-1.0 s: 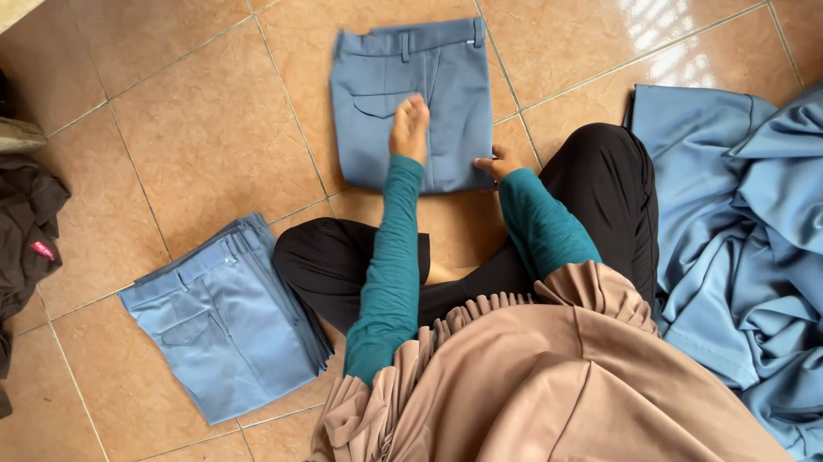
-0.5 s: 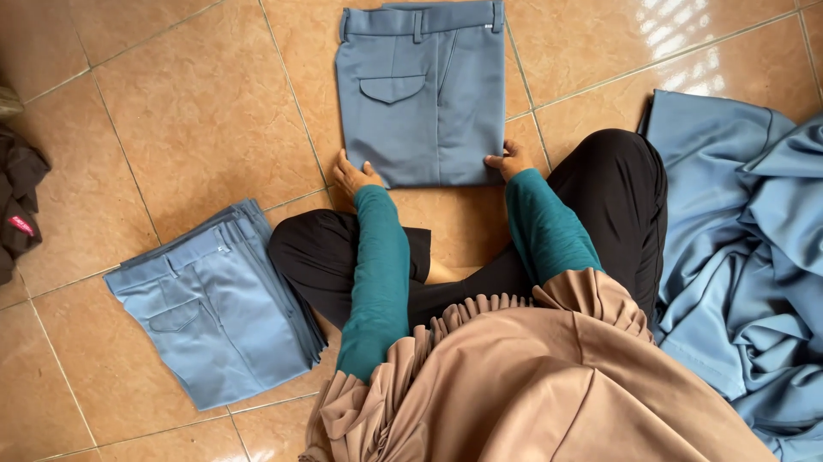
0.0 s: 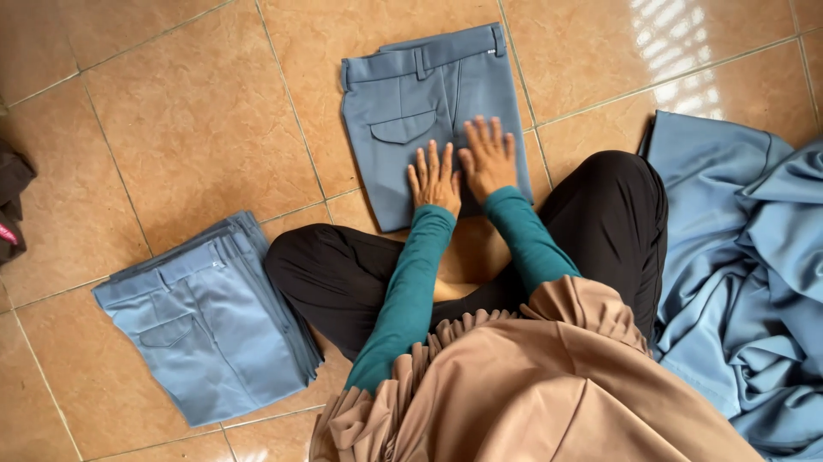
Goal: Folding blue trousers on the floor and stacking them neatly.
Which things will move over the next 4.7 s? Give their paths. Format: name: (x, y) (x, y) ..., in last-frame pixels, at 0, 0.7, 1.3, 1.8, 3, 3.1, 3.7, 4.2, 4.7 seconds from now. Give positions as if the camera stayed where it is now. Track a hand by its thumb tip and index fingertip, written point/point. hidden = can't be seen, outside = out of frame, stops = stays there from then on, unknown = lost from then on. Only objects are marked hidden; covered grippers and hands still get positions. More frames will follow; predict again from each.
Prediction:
folded blue trousers: (435, 126) (435, 126) (441, 123) (456, 125) (211, 321) (213, 325) (197, 336) stops
left hand: (453, 174)/(443, 146) (440, 117)/(424, 88) (384, 157)/(352, 144) (416, 155)/(400, 166) (192, 353)/(174, 358) (193, 354)/(175, 359) (222, 298)/(190, 297) (232, 289)/(198, 289) (303, 201)/(279, 180)
right hand: (466, 151)/(472, 124) (450, 99)/(458, 66) (502, 97)/(502, 72) (486, 129)/(507, 110) (257, 337)/(256, 300) (258, 340)/(258, 303) (218, 288)/(187, 273) (231, 284)/(197, 271) (304, 192)/(294, 162)

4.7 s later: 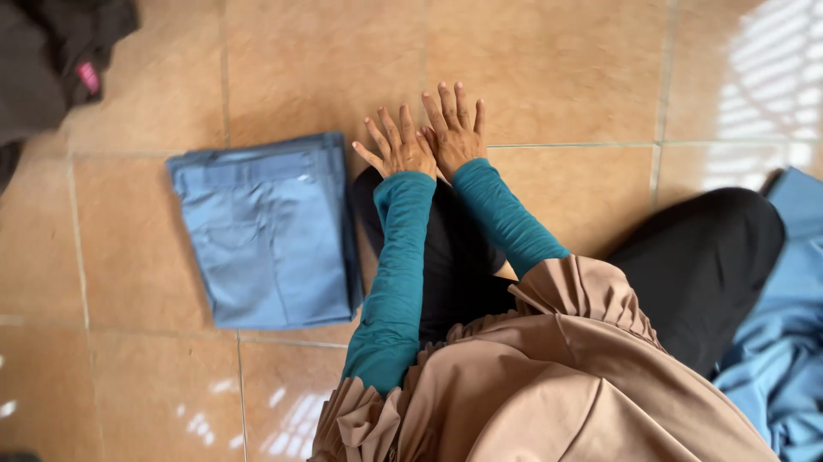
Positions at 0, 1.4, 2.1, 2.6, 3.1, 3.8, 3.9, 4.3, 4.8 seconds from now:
long blue trousers: hidden outside outside outside outside outside outside (797, 158) (595, 115)
left hand: (415, 138)/(400, 109) outside (786, 196)/outside outside outside outside outside (566, 74)/(562, 80) (419, 115)/(412, 109)
right hand: (419, 130)/(423, 96) outside outside outside outside outside outside (695, 162)/(692, 161) (524, 140)/(525, 141)

